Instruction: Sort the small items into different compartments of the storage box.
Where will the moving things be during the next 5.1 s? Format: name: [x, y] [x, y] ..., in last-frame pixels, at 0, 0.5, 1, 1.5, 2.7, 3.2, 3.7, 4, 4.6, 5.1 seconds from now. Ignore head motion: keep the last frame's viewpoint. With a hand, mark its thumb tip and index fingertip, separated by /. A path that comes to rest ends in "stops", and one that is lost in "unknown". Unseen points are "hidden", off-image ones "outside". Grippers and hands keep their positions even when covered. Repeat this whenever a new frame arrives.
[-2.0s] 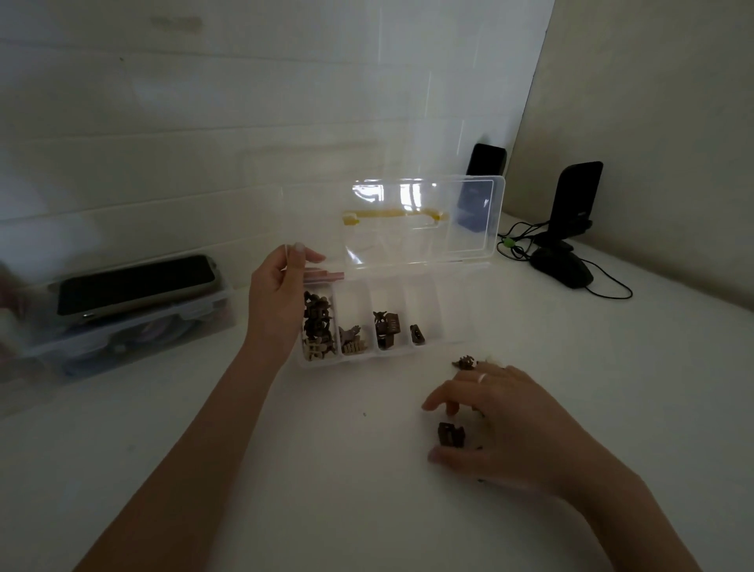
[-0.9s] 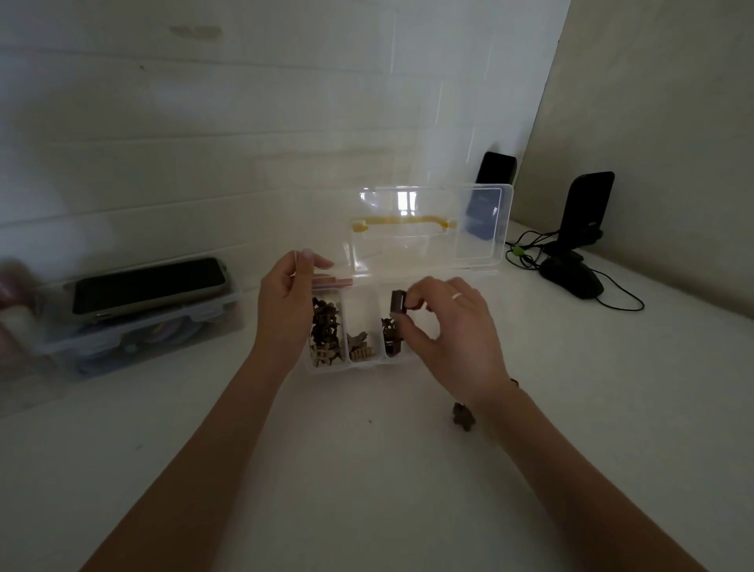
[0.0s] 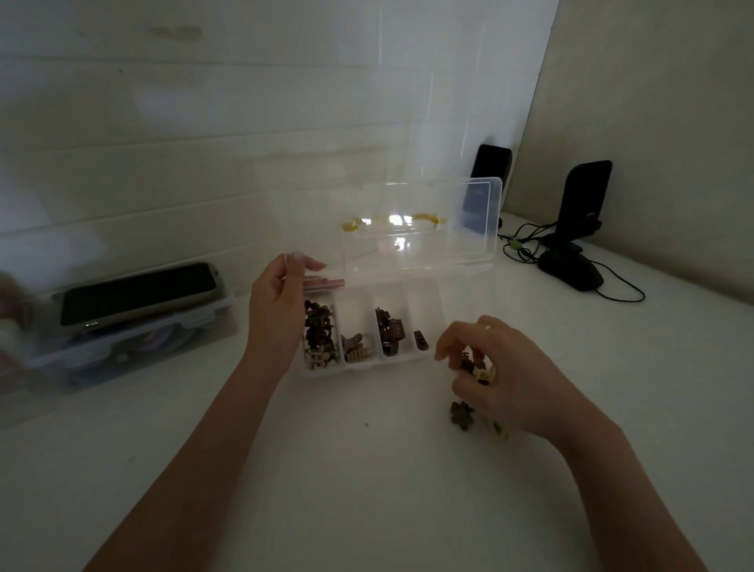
brown flower hair clip: [461, 414] [453, 411] [403, 370] hidden hidden hidden hidden hidden hidden hidden
cream oval hair clip: [498, 430] [498, 430] [498, 430] [498, 430] [476, 412] [470, 413] [485, 378] [460, 361] [409, 327] [463, 306]
dark brown round hair clip: [521, 411] [521, 411] [521, 411] [521, 411] [507, 420] stops
right hand: [453, 376]/[434, 360] [445, 408]/[430, 399] [402, 382]/[395, 362] [324, 316]/[316, 302] [476, 420]/[475, 375] [467, 422]/[462, 380] [483, 388]/[483, 381] [482, 350]/[456, 344] [405, 340]/[426, 310] [455, 306]/[472, 308]

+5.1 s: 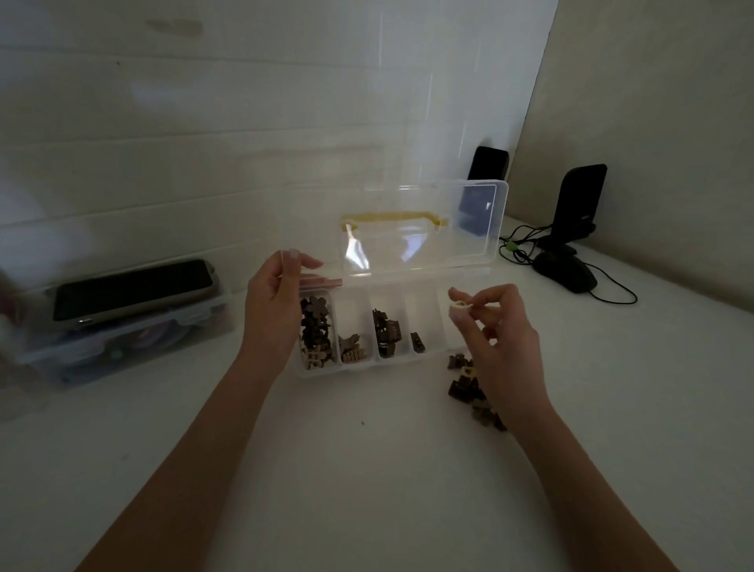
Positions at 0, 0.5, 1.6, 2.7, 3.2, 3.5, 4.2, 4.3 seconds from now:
clear compartment storage box with yellow handle: [390, 285] [385, 287] [371, 281] [371, 282] [376, 283] [377, 283] stops
brown rectangular hair clip: [392, 330] [385, 333] [376, 320] [377, 321] [380, 326] stops
cream oval hair clip: [461, 305] [424, 324] [403, 323] [404, 325] [407, 328] [406, 327] hidden hidden
cream rectangular hair clip: [468, 372] hidden [468, 372] [443, 358] [440, 336] [429, 339] [415, 339] [411, 336]
left hand: [290, 249]/[319, 264] [286, 247]/[313, 263] [272, 249]/[300, 265] [272, 250]/[299, 264] [278, 247]/[305, 263] [279, 246]/[306, 264] [284, 249]/[309, 265] [287, 249]/[310, 265]
right hand: [453, 306]/[469, 308] [423, 336]/[414, 305] [469, 382]/[454, 368] [431, 372]/[432, 346] [429, 345]/[427, 309] [416, 354]/[429, 330] [406, 353]/[422, 336] [403, 349]/[419, 337]

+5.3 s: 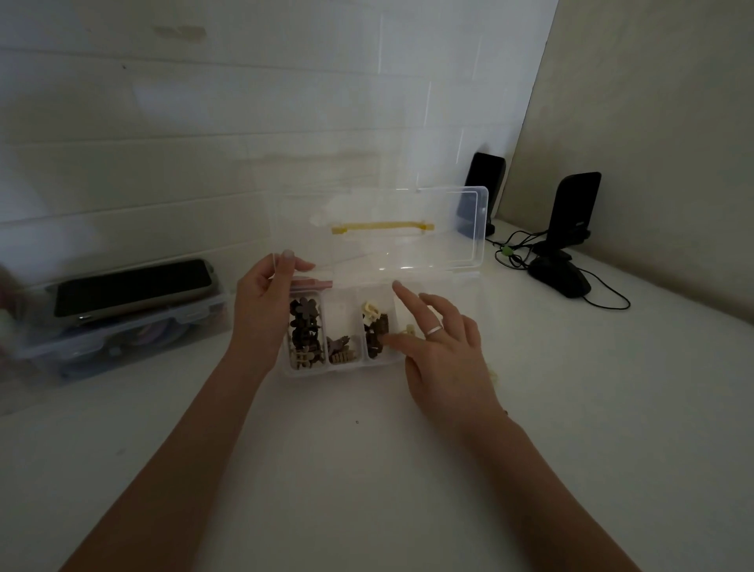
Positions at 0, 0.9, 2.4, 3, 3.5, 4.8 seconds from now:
clear compartment storage box with yellow handle: [379, 288] [368, 285] [365, 282] [363, 282] stops
cream rectangular hair clip: [371, 313] [360, 309] [356, 308] [354, 308] [348, 306] [348, 309]
small brown hair clip: [448, 365] [448, 365] hidden hidden hidden [412, 333]
dark looped hair clip: [452, 386] [452, 386] [452, 386] [446, 373] [445, 358] [442, 329]
left hand: [286, 249]/[308, 267] [274, 248]/[298, 266] [267, 246]/[293, 263] [266, 247]/[290, 263] [258, 246]/[283, 261] [259, 246]/[284, 261]
right hand: [416, 354]/[381, 340] [489, 347]/[457, 348] [453, 364]/[427, 353] [437, 367]/[437, 365] [444, 355]/[443, 355] [448, 370]/[435, 364]

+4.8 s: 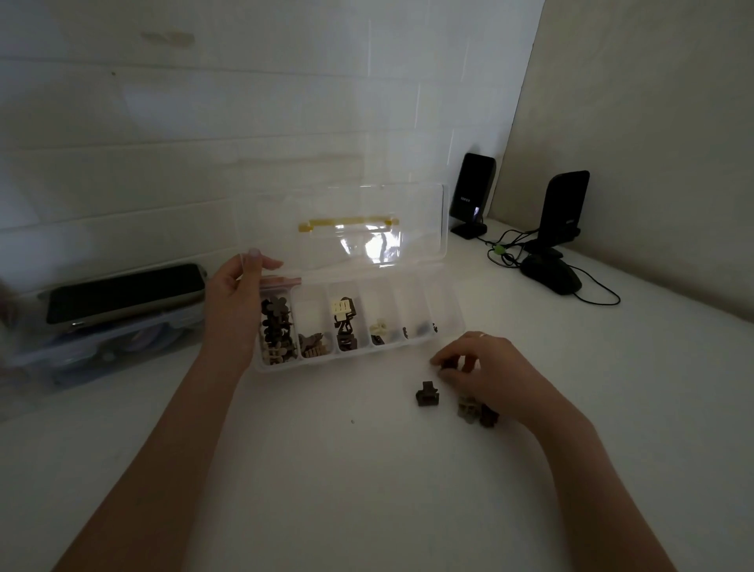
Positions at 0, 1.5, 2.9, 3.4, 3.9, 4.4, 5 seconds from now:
cream rectangular hair clip: [342, 310] [348, 348] [350, 345] [352, 344] stops
small brown hair clip: [405, 333] [411, 345] hidden [412, 338] [416, 339] [416, 338] [417, 344]
dark looped hair clip: [435, 328] [444, 342] hidden hidden hidden hidden [445, 341]
dark brown square hair clip: [428, 395] [428, 395] [360, 317] [348, 327] hidden hidden hidden
pale translucent hair clip: hidden hidden hidden [477, 388] [458, 396] [439, 404] [440, 393]
olive flower hair clip: [469, 409] [469, 409] [469, 409] [469, 409] [445, 411] [440, 428] [440, 428]
dark brown round hair clip: [488, 416] [488, 416] [488, 416] [488, 416] [459, 421] [458, 430] [458, 430]
right hand: [442, 368]/[429, 362] [420, 337]/[401, 321] [359, 324]/[350, 310] [479, 361]/[456, 365] [419, 410]/[414, 353] [445, 396]/[429, 393] [442, 390]/[440, 389]

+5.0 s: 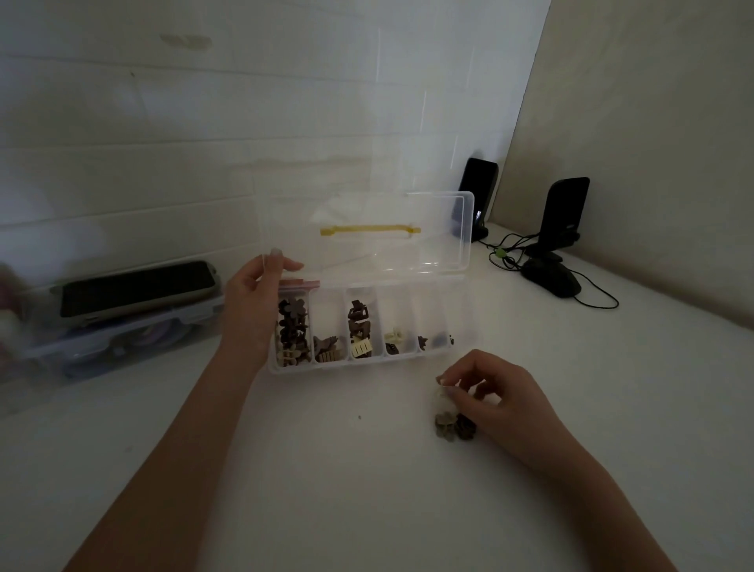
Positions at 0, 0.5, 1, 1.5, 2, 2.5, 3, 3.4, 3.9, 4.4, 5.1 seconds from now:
cream oval hair clip: [395, 339] [396, 340] [395, 345] [394, 353] hidden hidden hidden [395, 354] [393, 351] stops
pale translucent hair clip: [447, 390] [457, 348] [445, 326] [415, 331] [403, 343] [417, 332] [400, 349] hidden hidden hidden hidden
olive flower hair clip: [445, 426] [445, 426] [445, 426] [445, 426] [445, 426] [445, 426] [445, 426] [445, 426] [437, 422] [409, 373] [287, 342]
right hand: [447, 387]/[446, 386] [454, 357]/[456, 343] [449, 324]/[435, 318] [416, 341]/[416, 329] [405, 354]/[408, 349] [417, 340]/[425, 341] [401, 351]/[406, 341] [457, 356]/[469, 370] [434, 440]/[438, 415] [404, 390]/[412, 371] [394, 367]/[407, 358]

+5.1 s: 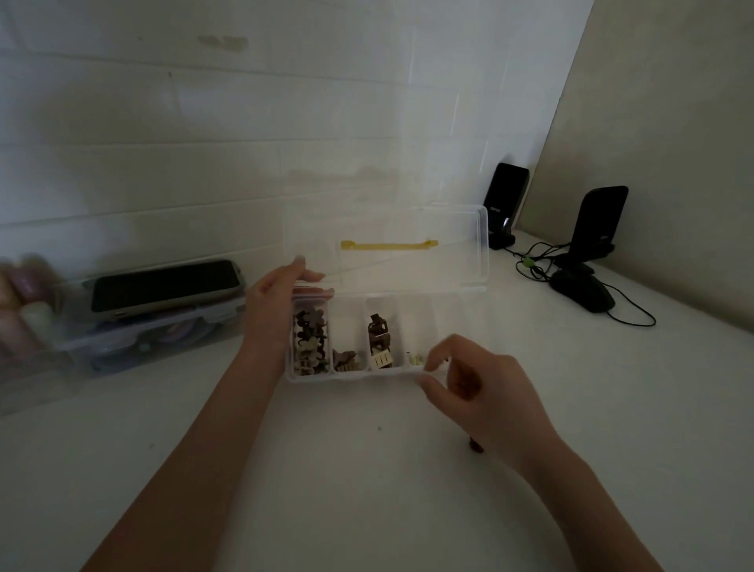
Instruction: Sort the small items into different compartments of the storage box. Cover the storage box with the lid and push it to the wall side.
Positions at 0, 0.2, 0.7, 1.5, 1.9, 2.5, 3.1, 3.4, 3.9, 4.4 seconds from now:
clear compartment storage box with yellow handle: [389, 296] [389, 296] [389, 297] [397, 299] [401, 303] [402, 306] [402, 304] [402, 304] [404, 325] [406, 334]
cream oval hair clip: [415, 359] [415, 358] [416, 358] [418, 367] [418, 373] [418, 376] [419, 375] [421, 376] hidden hidden
cream rectangular hair clip: [382, 359] [382, 358] [382, 359] [383, 366] [383, 370] [384, 373] [385, 373] [385, 373] [394, 360] [400, 371]
small brown hair clip: [446, 356] [446, 356] [446, 355] [449, 364] [450, 371] [451, 374] [452, 374] [452, 373] hidden hidden
dark brown round hair clip: [476, 445] [476, 445] [458, 422] [466, 394] [516, 357] [500, 357] [500, 374] [501, 379] hidden hidden
left hand: [302, 257]/[319, 277] [301, 257]/[318, 277] [300, 256]/[317, 276] [303, 254]/[323, 276] [308, 256]/[326, 279] [309, 257]/[330, 283] [310, 258]/[329, 285] [310, 258]/[326, 283] [326, 272]/[345, 283] [301, 266]/[343, 288]
right hand: [418, 380]/[432, 371] [446, 437]/[469, 398] [450, 439]/[453, 413] [460, 406]/[464, 391] [504, 366]/[518, 354] [487, 364]/[499, 356] [506, 373]/[500, 347] [516, 368]/[514, 333] [501, 372]/[519, 327] [520, 349]/[522, 308]

